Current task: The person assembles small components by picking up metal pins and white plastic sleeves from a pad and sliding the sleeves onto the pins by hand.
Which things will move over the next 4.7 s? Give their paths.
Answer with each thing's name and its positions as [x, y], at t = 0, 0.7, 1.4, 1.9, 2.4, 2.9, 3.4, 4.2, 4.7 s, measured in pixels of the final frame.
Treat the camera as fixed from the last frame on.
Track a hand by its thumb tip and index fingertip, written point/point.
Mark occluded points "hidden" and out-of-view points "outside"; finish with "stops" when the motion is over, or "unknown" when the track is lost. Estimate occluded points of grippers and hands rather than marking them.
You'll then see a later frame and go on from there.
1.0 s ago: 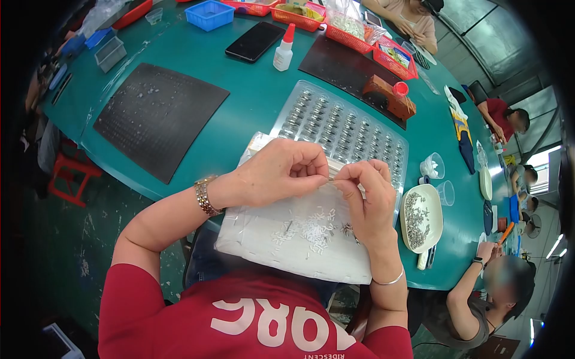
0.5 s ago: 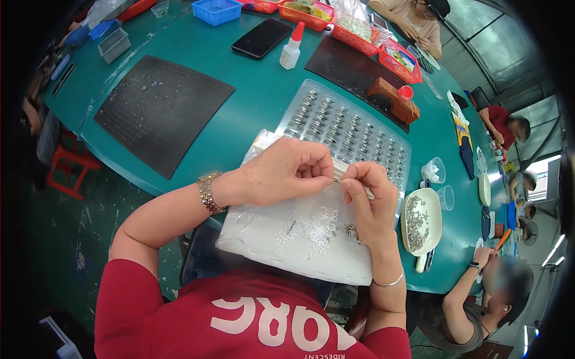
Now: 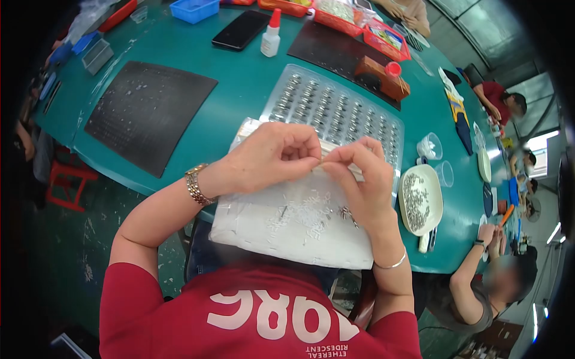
small metal pin: [322, 162] [320, 165] [321, 167] [320, 169] [317, 158] [429, 156] [435, 162] [314, 153] [318, 165]
tiny white plastic sleeve: hidden [329, 211] [325, 169] [322, 171] [316, 159] [384, 161] [432, 164] hidden hidden
left hand: [313, 166]/[311, 166] [314, 167]/[310, 167] [311, 169]/[310, 168] [309, 169]/[309, 167] [313, 153]/[308, 153] [313, 157]/[308, 155] [314, 161]/[311, 160] [314, 154]/[313, 148] [315, 165]/[311, 164]
right hand: [326, 167]/[333, 160] [340, 212]/[339, 206] [328, 174]/[333, 166] [328, 173]/[331, 170] [323, 173]/[327, 161] [431, 158]/[437, 157] [440, 168]/[441, 164] [324, 172]/[323, 154] [322, 175]/[328, 167]

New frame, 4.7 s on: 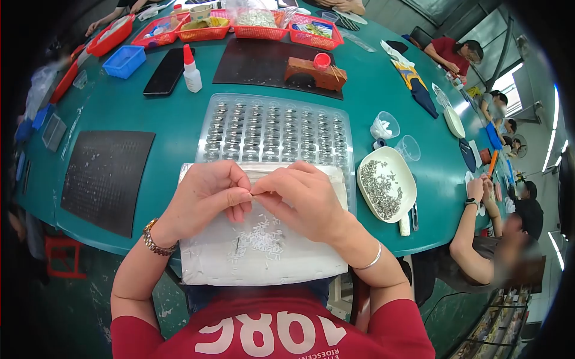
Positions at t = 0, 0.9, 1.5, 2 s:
small metal pin: [251, 193] [319, 157] [343, 150] [346, 151]
left hand: [248, 194]/[246, 192] [245, 193]/[253, 177] [248, 196]/[252, 195] [250, 196]/[252, 196]
right hand: [258, 201]/[258, 193] [326, 156]/[328, 151] [349, 153]/[350, 151] [353, 154]/[356, 152]

